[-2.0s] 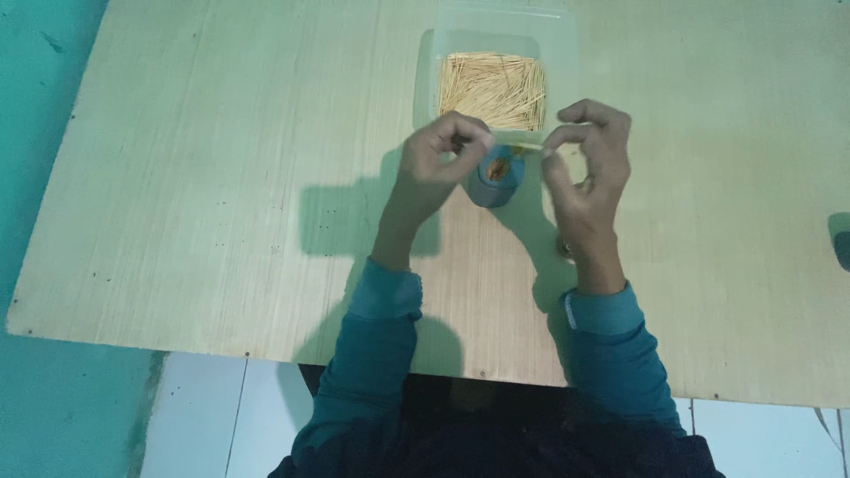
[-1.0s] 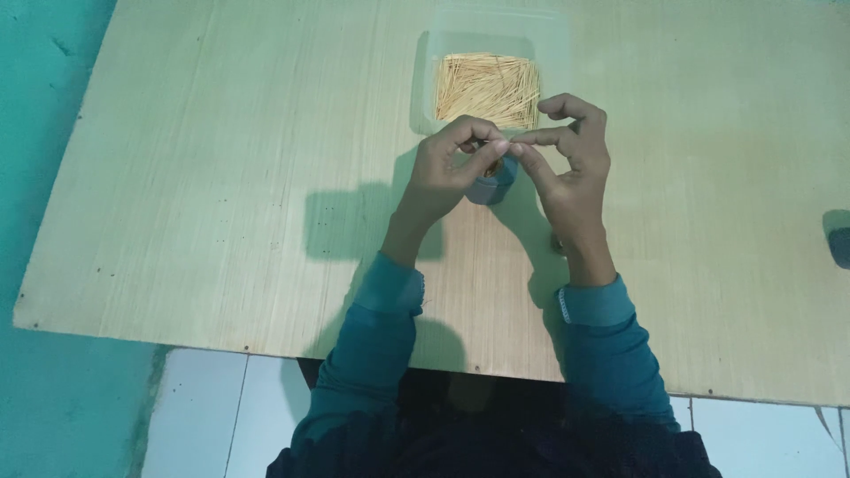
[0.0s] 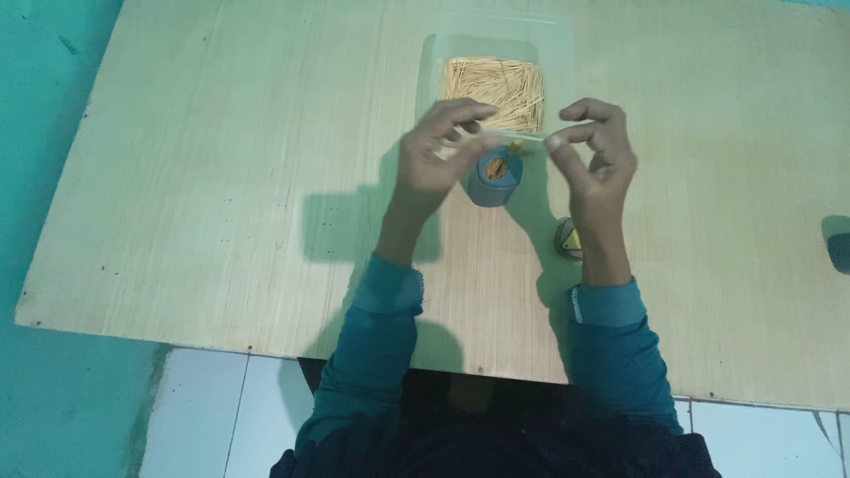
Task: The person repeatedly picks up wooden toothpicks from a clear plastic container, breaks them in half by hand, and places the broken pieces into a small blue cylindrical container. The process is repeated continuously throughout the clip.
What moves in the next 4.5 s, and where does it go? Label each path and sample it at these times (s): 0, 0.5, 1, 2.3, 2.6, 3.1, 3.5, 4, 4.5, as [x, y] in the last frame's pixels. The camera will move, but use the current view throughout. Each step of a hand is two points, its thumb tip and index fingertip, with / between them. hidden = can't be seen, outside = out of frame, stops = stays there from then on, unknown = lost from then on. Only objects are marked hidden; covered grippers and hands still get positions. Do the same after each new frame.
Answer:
left hand: [489, 139]/[493, 115] [507, 149]/[508, 138] [520, 162]/[518, 133] [508, 151]/[514, 143] [491, 138]/[496, 119] [506, 150]/[512, 146] [499, 141]/[499, 150] [508, 150]/[514, 142] [501, 142]/[501, 137]
right hand: [552, 134]/[552, 142] [518, 148]/[519, 145] [537, 146]/[537, 150] [534, 139]/[530, 150] [557, 134]/[553, 149] [524, 145]/[524, 146] [547, 133]/[545, 146] [525, 142]/[521, 139] [562, 125]/[555, 131]

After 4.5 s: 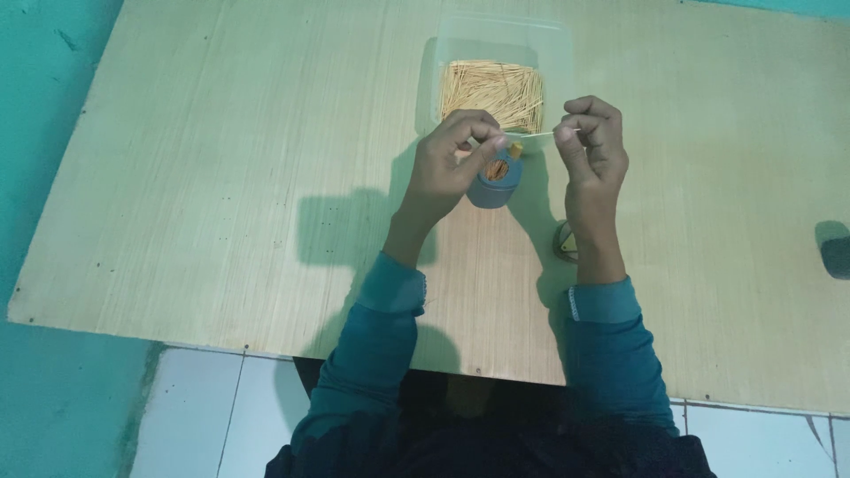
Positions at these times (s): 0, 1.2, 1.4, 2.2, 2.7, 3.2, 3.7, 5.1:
wooden toothpick: [534, 134] [528, 155] [520, 152] [523, 143] [531, 145] [514, 160] hidden hidden
left hand: [504, 145]/[503, 141] [530, 172]/[526, 168] [523, 163]/[518, 158] [510, 147]/[509, 142] [513, 159]/[511, 154] [491, 141]/[494, 140] stops
right hand: [564, 129]/[557, 135] [534, 140]/[535, 146] [528, 143]/[527, 150] [548, 140]/[538, 145] [564, 132]/[560, 135] [539, 141]/[541, 141] [502, 163]/[510, 166] [556, 127]/[547, 128]

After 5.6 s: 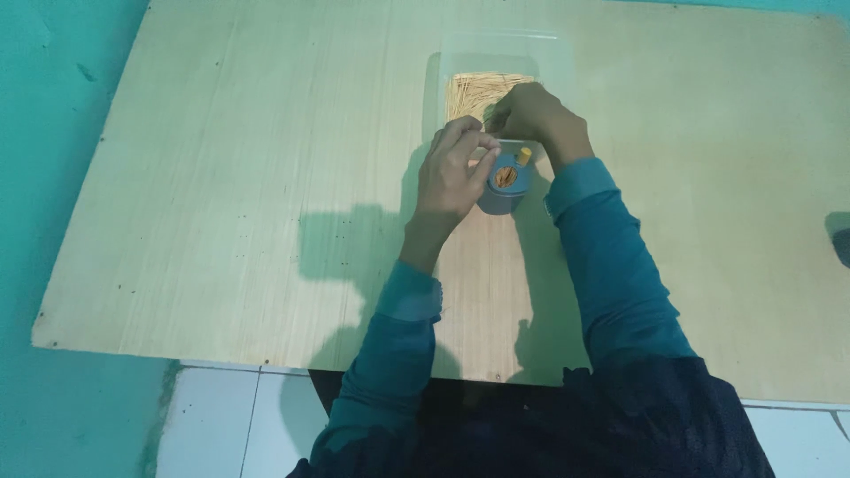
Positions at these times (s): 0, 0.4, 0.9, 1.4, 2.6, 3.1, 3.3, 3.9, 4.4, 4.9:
wooden toothpick: hidden hidden [529, 118] [513, 158] [524, 165] [521, 164] [511, 155] [537, 155] [521, 167] [509, 166]
left hand: [492, 151]/[492, 149] [487, 151]/[487, 152] [490, 147]/[489, 147] [509, 164]/[507, 155] [512, 164]/[509, 158] [515, 165]/[517, 157] [501, 157]/[499, 153] [491, 151]/[492, 145] [514, 165]/[513, 164] [508, 167]/[504, 165]
right hand: [499, 136]/[496, 135] [493, 121]/[495, 113] [516, 119]/[510, 109] [513, 162]/[512, 152] [536, 160]/[534, 166] [529, 159]/[531, 165] [561, 146]/[556, 151] [547, 155]/[545, 158] [526, 164]/[527, 170] [516, 166]/[518, 163]

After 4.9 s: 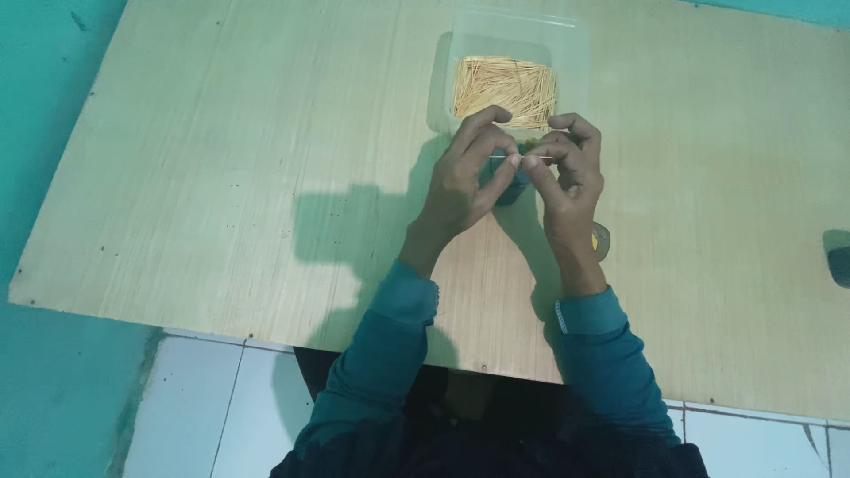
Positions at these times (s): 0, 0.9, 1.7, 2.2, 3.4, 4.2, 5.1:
wooden toothpick: [521, 157] [529, 157] [552, 143] [531, 153] [542, 154] [536, 139] [534, 154]
left hand: [520, 158]/[516, 155] [525, 157]/[524, 154] [507, 144]/[505, 136] [522, 153]/[519, 150] [518, 161]/[521, 152] [492, 140]/[495, 133] [524, 153]/[520, 157]
right hand: [527, 157]/[529, 155] [538, 154]/[537, 153] [575, 139]/[571, 151] [533, 154]/[531, 150] [548, 150]/[550, 149] [580, 140]/[576, 149] [547, 149]/[545, 161]

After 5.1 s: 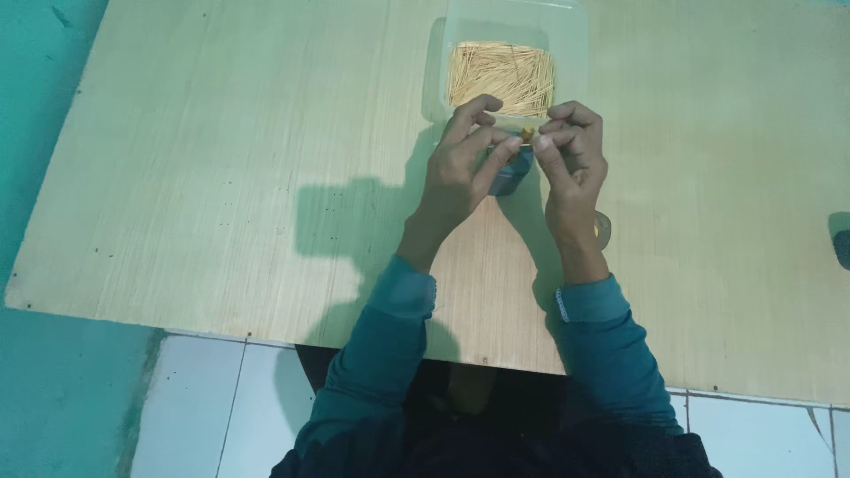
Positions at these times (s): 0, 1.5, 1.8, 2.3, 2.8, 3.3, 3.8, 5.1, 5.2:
left hand: [517, 144]/[513, 148] [507, 141]/[508, 140] [515, 149]/[517, 135] [501, 136]/[504, 134] [513, 152]/[506, 155] [511, 153]/[505, 157] [497, 146]/[496, 141] stops
right hand: [541, 139]/[539, 151] [527, 140]/[527, 141] [536, 140]/[537, 144] [545, 136]/[543, 136] [556, 128]/[544, 131] [567, 126]/[564, 132] [533, 136]/[540, 134] [524, 142]/[511, 143] [525, 139]/[514, 143]

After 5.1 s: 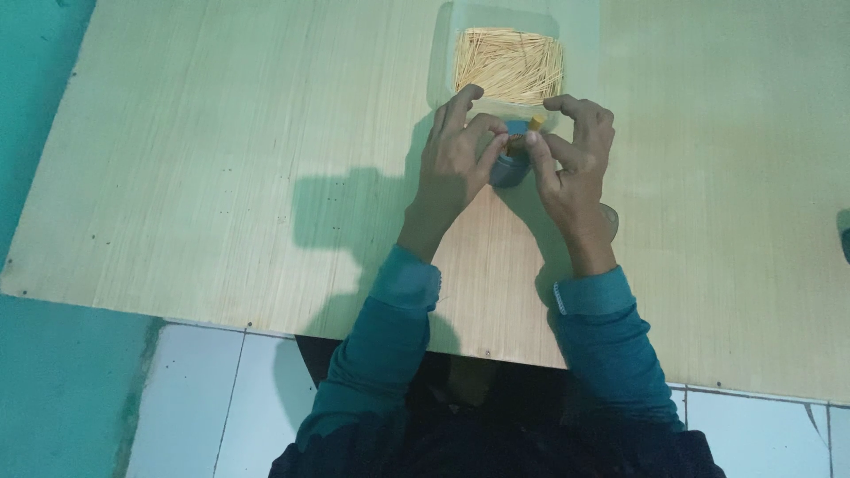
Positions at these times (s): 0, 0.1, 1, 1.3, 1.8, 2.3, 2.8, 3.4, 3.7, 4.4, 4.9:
wooden toothpick: hidden hidden hidden hidden hidden hidden [546, 71] [541, 137] [530, 137] [544, 137] [524, 124]
left hand: [506, 140]/[501, 132] [504, 136]/[501, 135] [504, 137]/[502, 133] [505, 135]/[503, 133] [505, 129]/[505, 132] [499, 126]/[498, 125] [499, 131]/[496, 127] [533, 134]/[531, 130] [526, 134]/[527, 136] [531, 138]/[532, 133] [524, 127]/[522, 125]
right hand: [532, 133]/[518, 134] [533, 130]/[522, 134] [535, 130]/[523, 142] [536, 131]/[524, 141] [574, 78]/[570, 79] [520, 98]/[519, 98] [535, 75]/[537, 72] [534, 138]/[540, 133] [530, 140]/[535, 137] [543, 135]/[547, 134] [570, 124]/[565, 117]

